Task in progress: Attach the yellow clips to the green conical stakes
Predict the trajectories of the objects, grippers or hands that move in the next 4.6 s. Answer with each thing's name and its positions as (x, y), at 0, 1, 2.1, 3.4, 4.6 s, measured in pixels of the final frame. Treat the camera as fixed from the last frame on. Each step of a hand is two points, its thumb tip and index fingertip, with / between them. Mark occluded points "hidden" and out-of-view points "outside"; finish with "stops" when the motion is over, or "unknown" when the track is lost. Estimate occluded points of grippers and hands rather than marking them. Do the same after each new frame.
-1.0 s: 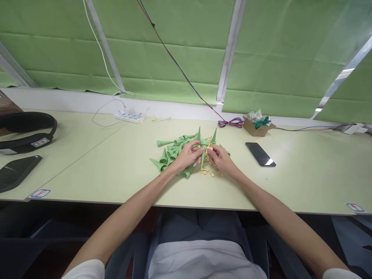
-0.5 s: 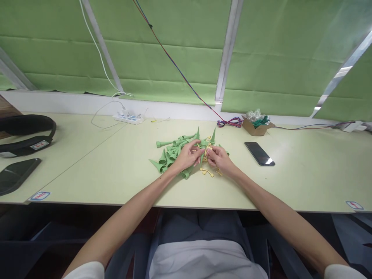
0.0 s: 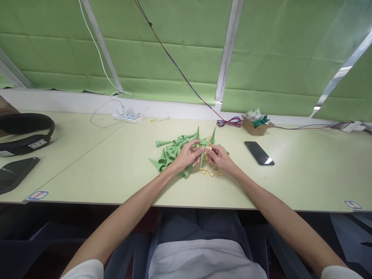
green conical stake: (202, 159) (202, 158) (200, 163) (200, 169) (198, 176)
left hand: (208, 149)/(204, 144) (208, 149)/(209, 143) (206, 156)/(205, 147) (203, 162)/(205, 157) (196, 149)/(195, 151)

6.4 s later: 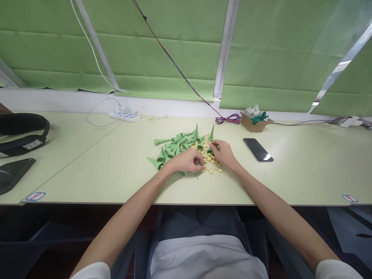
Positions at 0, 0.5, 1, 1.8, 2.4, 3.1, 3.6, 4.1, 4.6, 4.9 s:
yellow clip: (203, 170) (204, 169) (203, 168) (202, 150) (202, 148) (201, 143) (202, 144) (202, 146) (206, 143) (207, 143)
left hand: (203, 168)/(201, 170) (202, 170)/(201, 171) (202, 170)/(201, 171) (202, 150)/(200, 153) (203, 148)/(200, 151) (201, 144)/(200, 149) (201, 144)/(201, 149) (201, 144)/(199, 150) (202, 152)/(200, 154) (204, 156)/(201, 156)
right hand: (211, 144)/(209, 148) (211, 144)/(209, 148) (211, 144)/(209, 148) (209, 141)/(208, 143) (204, 147)/(202, 144) (206, 145)/(199, 143) (205, 146)/(203, 144) (205, 146)/(203, 147) (208, 143)/(207, 144) (208, 143)/(207, 145)

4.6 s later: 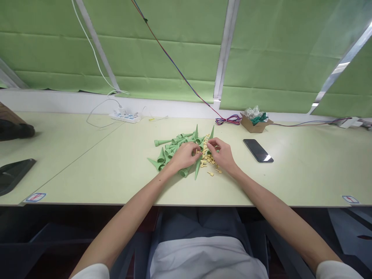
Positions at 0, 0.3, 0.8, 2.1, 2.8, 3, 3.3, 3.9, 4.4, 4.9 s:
green conical stake: (198, 167) (198, 167) (197, 166) (196, 158) (198, 157) (198, 157) (199, 158) stops
left hand: (202, 153)/(200, 155) (204, 157)/(201, 157) (202, 153)/(200, 154) (198, 143)/(197, 145) (200, 143)/(199, 145) (200, 144)/(199, 146) (204, 148)/(200, 143) (205, 151)/(201, 143) stops
right hand: (208, 144)/(207, 145) (208, 144)/(207, 146) (208, 143)/(208, 145) (206, 146)/(204, 149) (205, 147)/(203, 149) (205, 147)/(203, 149) (206, 146)/(205, 149) (206, 145)/(206, 150) (206, 145)/(208, 153) (208, 143)/(213, 154)

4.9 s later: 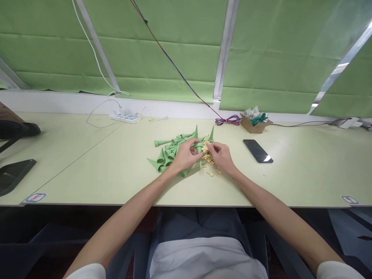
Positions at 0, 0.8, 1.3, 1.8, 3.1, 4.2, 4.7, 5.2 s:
right hand: (207, 144)/(213, 155) (208, 142)/(209, 151) (205, 147)/(206, 151) (205, 145)/(209, 155) (206, 145)/(211, 156) (205, 147)/(207, 152) (207, 144)/(212, 157) (205, 146)/(206, 150)

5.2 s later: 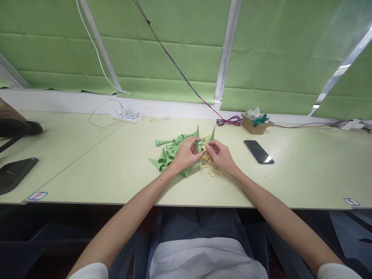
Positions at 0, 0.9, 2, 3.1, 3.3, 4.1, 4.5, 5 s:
right hand: (206, 146)/(207, 150) (208, 143)/(213, 156) (207, 146)/(209, 153) (206, 148)/(206, 148) (206, 147)/(207, 150) (206, 146)/(207, 151) (206, 148)/(206, 151) (209, 145)/(213, 155)

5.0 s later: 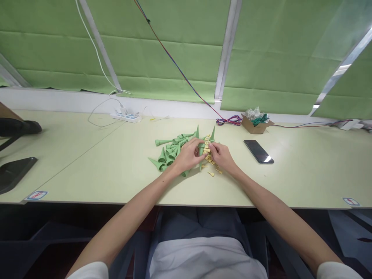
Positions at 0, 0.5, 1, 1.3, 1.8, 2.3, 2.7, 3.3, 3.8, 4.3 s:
green conical stake: (201, 160) (200, 160) (201, 160) (200, 160) (201, 160) (200, 151) (198, 149) (202, 150) (207, 148) (222, 132)
yellow clip: (208, 149) (206, 148) (206, 148) (206, 148) (206, 147) hidden hidden hidden (213, 141) (227, 124)
left hand: (206, 153)/(206, 145) (206, 151)/(204, 144) (205, 152)/(205, 144) (205, 153)/(205, 145) (207, 151)/(205, 142) (201, 140)/(198, 138) (201, 144)/(199, 141) (204, 144)/(200, 144) (208, 152)/(201, 149) (203, 151)/(204, 154)
right hand: (209, 144)/(213, 154) (207, 146)/(209, 153) (208, 145)/(213, 155) (207, 145)/(213, 155) (208, 142)/(213, 154) (201, 155)/(205, 153) (197, 157)/(203, 158) (201, 152)/(206, 156) (212, 141)/(214, 146) (227, 122)/(227, 124)

